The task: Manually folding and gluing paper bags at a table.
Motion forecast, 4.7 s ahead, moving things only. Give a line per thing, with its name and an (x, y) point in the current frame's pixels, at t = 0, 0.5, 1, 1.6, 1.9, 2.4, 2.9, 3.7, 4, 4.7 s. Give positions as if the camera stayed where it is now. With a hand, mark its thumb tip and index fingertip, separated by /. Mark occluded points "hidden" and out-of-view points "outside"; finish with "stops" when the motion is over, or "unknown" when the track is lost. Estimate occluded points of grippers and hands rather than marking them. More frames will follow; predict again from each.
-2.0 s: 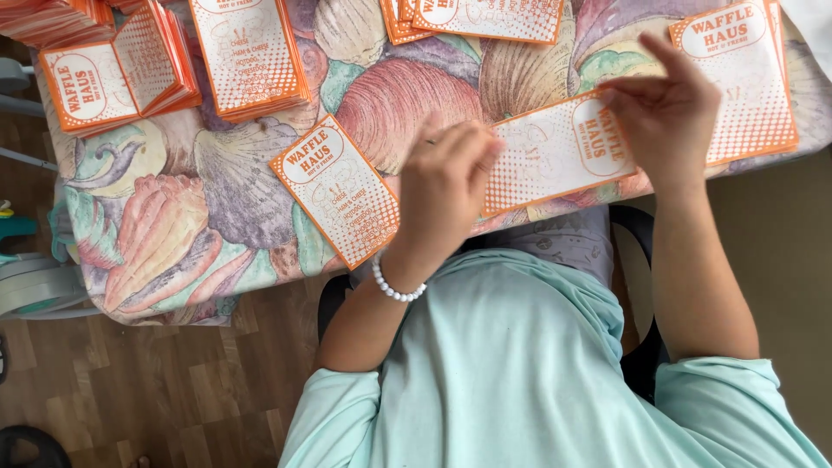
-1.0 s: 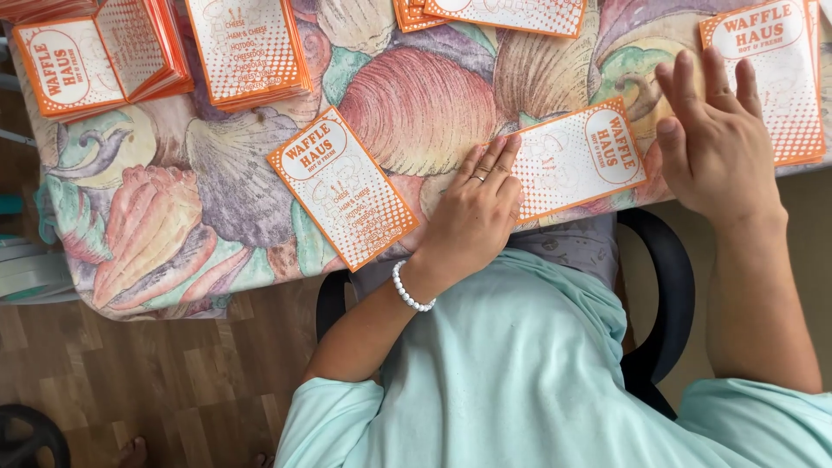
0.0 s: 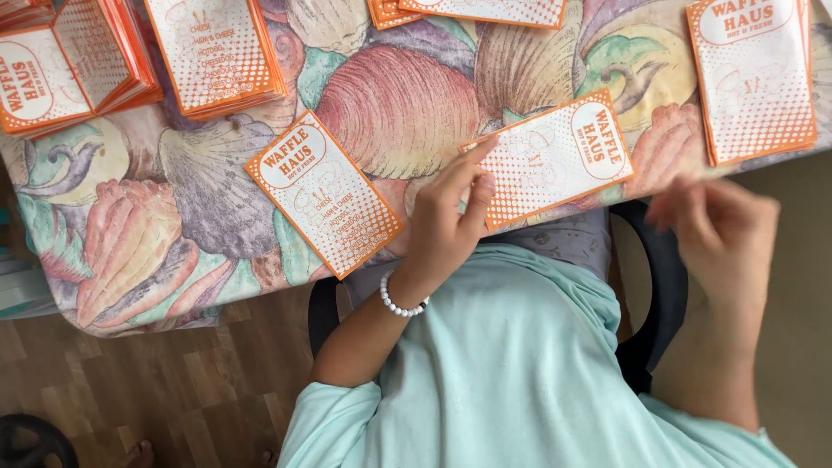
orange and white Waffle Haus paper bag: (549, 160) (546, 163) (546, 163) (546, 163) (546, 163) (546, 163) (550, 158) (626, 157) (663, 135) (762, 77)
orange and white Waffle Haus paper bag with menu print: (324, 194) (324, 194) (324, 194) (324, 194) (324, 194) (324, 194) (324, 194) (324, 194) (319, 186) (443, 144)
left hand: (487, 179)/(493, 169) (456, 201)/(452, 236) (557, 347)/(618, 203) (524, 244)/(526, 243) (524, 229)/(515, 234) (562, 263)/(564, 252) (513, 223)/(512, 211) (582, 276)/(571, 255) (413, 235)/(402, 209) (475, 216)/(470, 219)
right hand: (665, 183)/(651, 203) (575, 222)/(559, 229) (544, 333)/(606, 232) (535, 327)/(541, 320) (560, 206)/(521, 231) (561, 204)/(552, 221) (560, 209)/(554, 225) (657, 175)/(655, 187) unknown

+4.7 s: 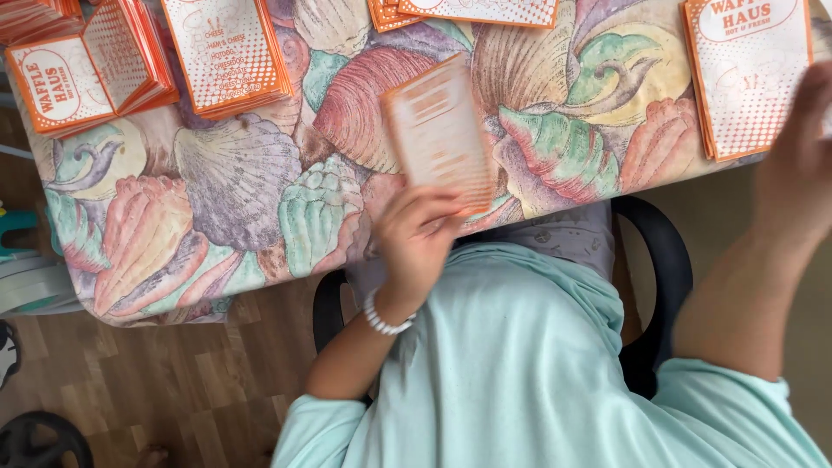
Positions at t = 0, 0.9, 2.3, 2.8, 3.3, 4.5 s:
orange and white Waffle Haus paper bag with menu print: (438, 140) (532, 119) (532, 135) (526, 126) stops
left hand: (469, 208)/(463, 210) (468, 190)/(447, 148) (477, 277)/(477, 218) (476, 275)/(474, 215) (478, 270)/(475, 216) (467, 266)/(476, 223)

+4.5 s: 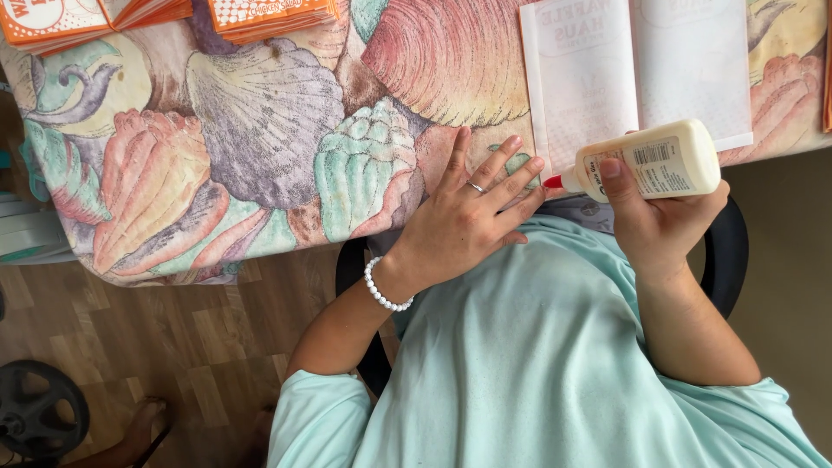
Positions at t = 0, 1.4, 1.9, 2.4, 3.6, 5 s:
orange and white Waffle Haus paper bag with menu print: (636, 72) (636, 78) (639, 84) (639, 85) (632, 88) (611, 72)
white glue bottle with red tip: (643, 162) (696, 152) (750, 150) (805, 143) (818, 154) (629, 68)
left hand: (523, 237)/(544, 189) (519, 226)/(543, 190) (519, 229)/(543, 193) (520, 226)/(545, 194) (517, 230)/(540, 194) (501, 202)/(539, 185)
right hand: (610, 157)/(629, 177) (665, 137)/(675, 165) (723, 133)/(742, 157) (783, 120)/(792, 131) outside (586, 63)/(609, 83)

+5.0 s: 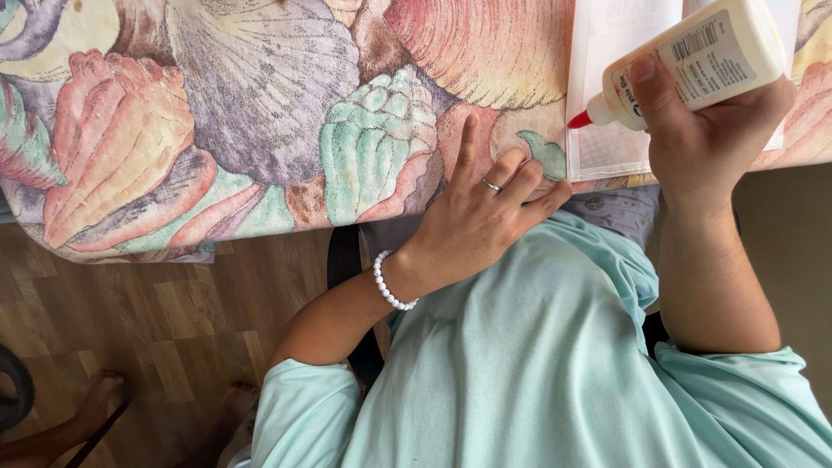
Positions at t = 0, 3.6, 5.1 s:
orange and white Waffle Haus paper bag with menu print: (670, 65) (724, 81) (772, 218)
white glue bottle with red tip: (686, 62) outside outside
left hand: (526, 196)/(571, 181) outside (718, 208)/(701, 196)
right hand: (642, 52)/(659, 76) outside (823, 266)/outside

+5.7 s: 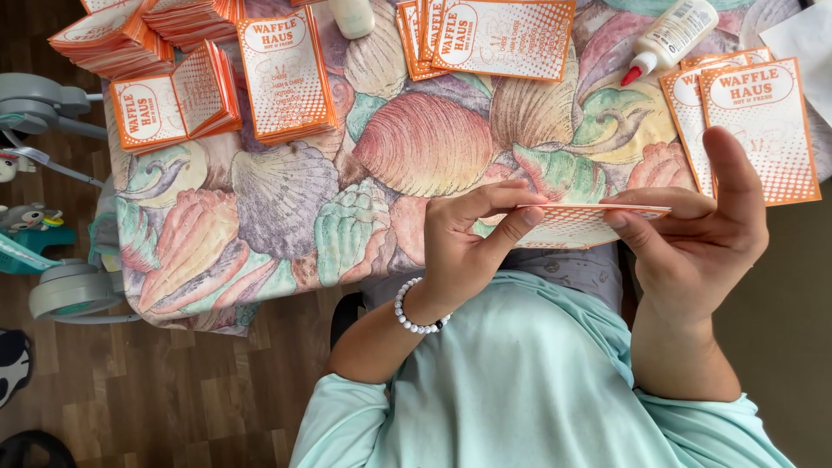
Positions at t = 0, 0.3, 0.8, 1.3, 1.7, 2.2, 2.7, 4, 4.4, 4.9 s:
orange and white Waffle Haus paper bag with menu print: (572, 224) (566, 232) (564, 226) (551, 226) (543, 220) (556, 220) (519, 210) (578, 197) (579, 203) (572, 210)
left hand: (536, 212)/(537, 202) (526, 216)/(529, 208) (530, 220)/(536, 212) (542, 228)/(543, 220) (502, 221)/(503, 210) (438, 214)/(455, 172) (461, 200)/(464, 193) (488, 186)/(483, 177) (485, 193)/(482, 188) (482, 193)/(476, 190)
right hand: (612, 212)/(717, 138) (611, 215)/(714, 132) (660, 208)/(696, 163) (584, 209)/(577, 211) (715, 196)/(708, 159) (603, 197)/(668, 126) unknown

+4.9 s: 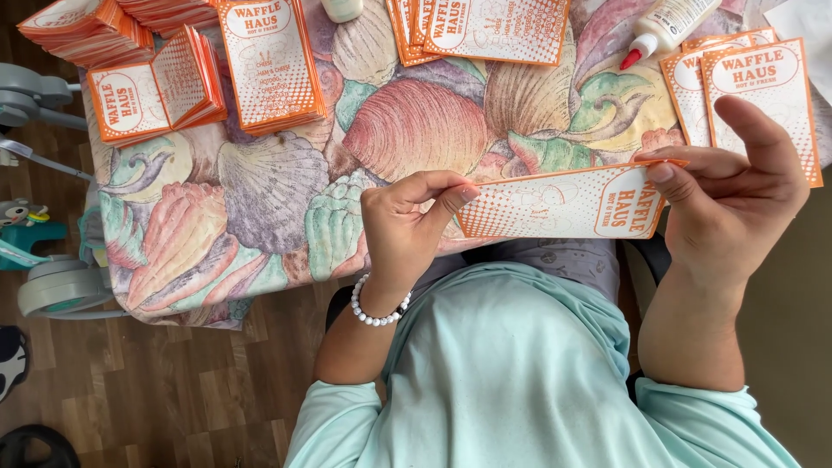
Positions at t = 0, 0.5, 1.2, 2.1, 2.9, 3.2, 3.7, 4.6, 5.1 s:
orange and white Waffle Haus paper bag with menu print: (566, 203) (553, 190) (518, 212) (533, 187) (519, 179) (522, 179) stops
left hand: (472, 186)/(466, 183) (473, 193)/(469, 189) (489, 201)/(480, 197) (435, 170)/(438, 157) (497, 226)/(486, 168) (498, 227)/(485, 167) (483, 230)/(473, 170) (481, 232)/(473, 171) (490, 223)/(476, 174)
right hand: (654, 163)/(724, 108) (740, 113)/(741, 113) (531, 179)/(535, 182) (571, 132)/(569, 127) (506, 194)/(500, 183) (508, 187)/(515, 188) (549, 172)/(560, 175) (588, 165)/(601, 184) (590, 153)/(595, 168)

